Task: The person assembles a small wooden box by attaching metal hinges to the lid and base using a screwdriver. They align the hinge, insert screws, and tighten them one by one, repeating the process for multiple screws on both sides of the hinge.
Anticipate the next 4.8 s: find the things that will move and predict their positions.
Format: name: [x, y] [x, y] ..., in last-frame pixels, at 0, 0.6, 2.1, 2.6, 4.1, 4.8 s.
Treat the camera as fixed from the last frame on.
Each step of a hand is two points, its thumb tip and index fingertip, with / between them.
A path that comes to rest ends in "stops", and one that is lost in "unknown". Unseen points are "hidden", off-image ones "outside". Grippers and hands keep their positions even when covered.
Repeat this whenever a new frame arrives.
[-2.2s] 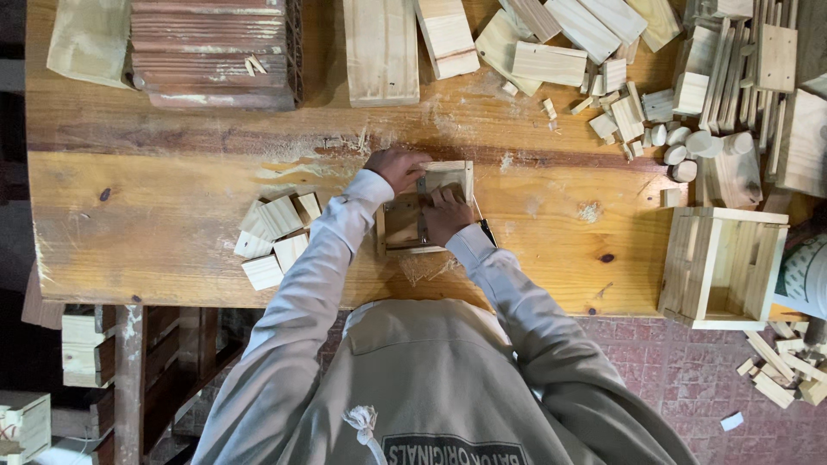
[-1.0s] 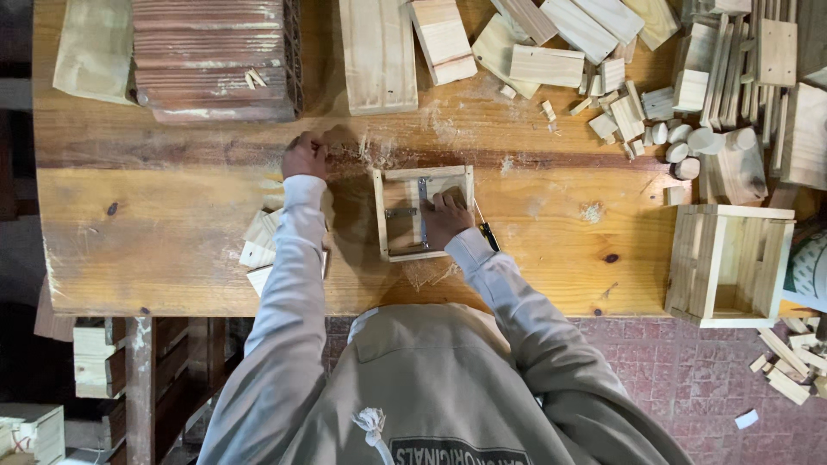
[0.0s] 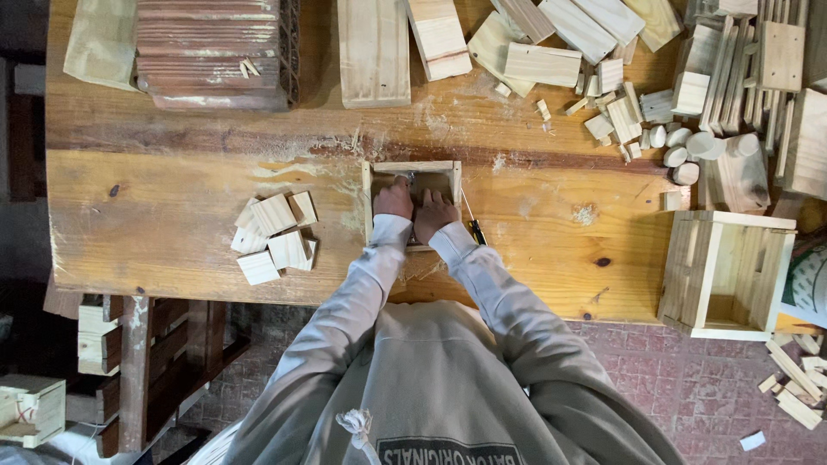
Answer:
black and yellow screwdriver: [474, 225] [474, 225] [495, 215] [431, 179] [412, 176] [419, 176]
right hand: [421, 220]/[420, 217] [422, 218]/[423, 221] [497, 236]/[509, 232] [446, 183]/[442, 172] [418, 171]/[422, 160] [424, 170]/[444, 162]

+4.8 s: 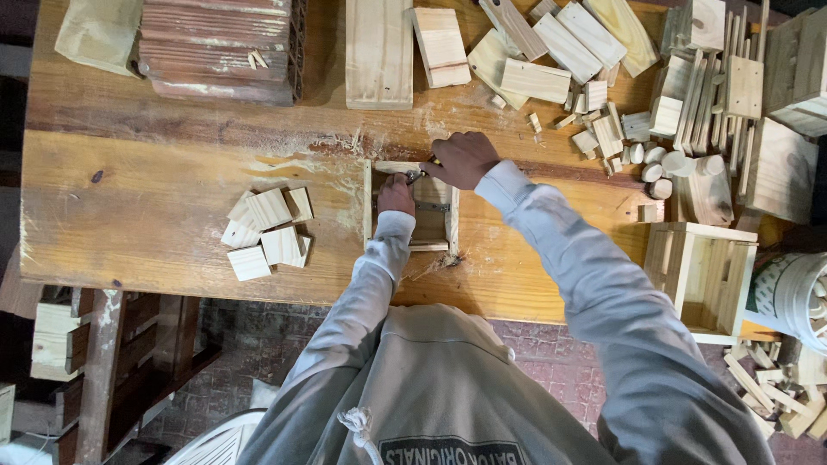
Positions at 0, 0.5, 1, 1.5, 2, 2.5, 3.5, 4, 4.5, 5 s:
left hand: [409, 187]/[404, 184] [409, 189]/[403, 187] [413, 185]/[415, 139] [422, 181]/[412, 170] [417, 177]/[412, 169] [425, 172]/[416, 169] [424, 170]/[418, 174] [418, 174]/[420, 163] [423, 180]/[426, 164] [419, 187]/[415, 180]
right hand: [427, 166]/[445, 160] [422, 158]/[452, 167] [415, 167]/[442, 174] [409, 164]/[433, 170] [411, 164]/[433, 171] [424, 173]/[421, 159] [419, 159]/[444, 174] [425, 178]/[426, 163] [416, 167]/[433, 167] [424, 182]/[426, 170]

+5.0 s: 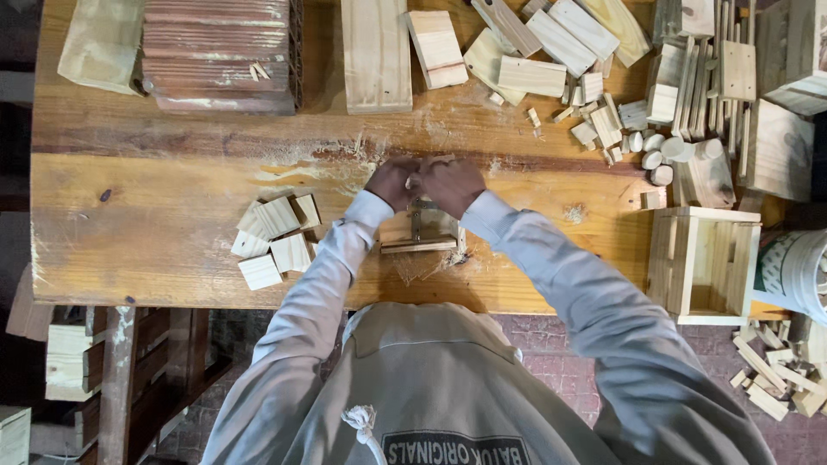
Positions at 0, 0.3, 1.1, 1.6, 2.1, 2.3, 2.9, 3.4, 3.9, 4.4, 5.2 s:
black and yellow screwdriver: [420, 171] [419, 175] [427, 175] [432, 176] hidden hidden hidden hidden [446, 186] [450, 196] [437, 199]
left hand: [422, 186]/[417, 180] [422, 177]/[419, 168] [433, 190]/[427, 167] [436, 183]/[433, 172] [432, 180]/[424, 178] [439, 188]/[435, 171] [437, 189]/[442, 174] [431, 188]/[431, 178] [324, 150]/[331, 149] [314, 182]/[323, 181] [304, 161]/[305, 157]
right hand: [428, 180]/[429, 169] [431, 178]/[433, 162] [437, 180]/[438, 168] [442, 180]/[448, 176] [426, 172]/[425, 163] [437, 178]/[445, 162] [432, 179]/[448, 190] [430, 185]/[444, 190] [453, 191]/[474, 213] [452, 205]/[466, 200] [444, 207]/[455, 203]

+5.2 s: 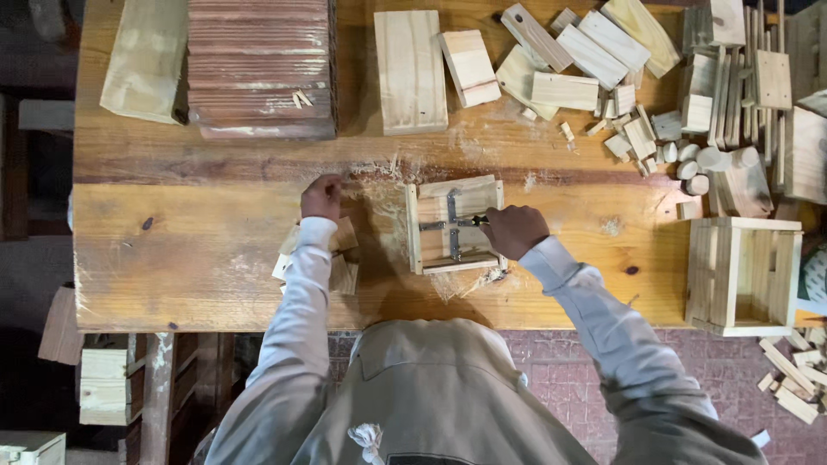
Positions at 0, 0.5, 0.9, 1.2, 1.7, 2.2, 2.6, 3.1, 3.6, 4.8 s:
black and yellow screwdriver: [478, 221] [474, 230] [480, 242] [486, 244] [490, 237] [498, 226] [492, 218] [481, 207] [478, 209] [463, 216]
cross-shaped metal bracket: [452, 225] [452, 225] [456, 222] [455, 224] [452, 223] [442, 230] [451, 229] [446, 240] [445, 239] [459, 243]
left hand: [339, 184]/[340, 180] [366, 164]/[362, 162] [445, 213]/[445, 207] [445, 221]/[456, 206] [436, 225]/[453, 205] [436, 222]/[441, 212] [445, 220]/[448, 209] [441, 216]/[442, 211] [445, 223]/[444, 215] [463, 210]/[457, 212]
right hand: [486, 228]/[496, 223] [485, 247]/[488, 245] [493, 258]/[487, 247] [504, 261]/[501, 256] [510, 253]/[498, 239] [516, 240]/[508, 228] [508, 227]/[500, 216] [485, 213]/[478, 205] [484, 212]/[481, 199] [462, 220]/[474, 204]

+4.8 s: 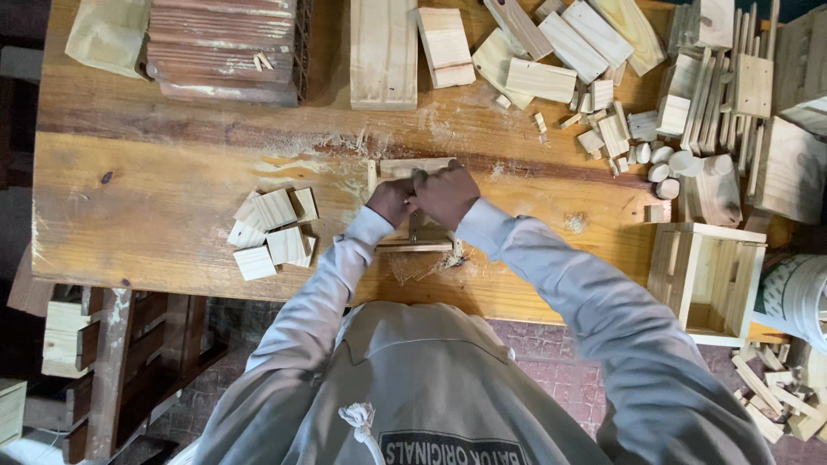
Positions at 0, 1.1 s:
left hand: [421, 192]/[415, 194] [410, 198]/[397, 215]
right hand: [411, 200]/[426, 185] [410, 206]/[424, 206]

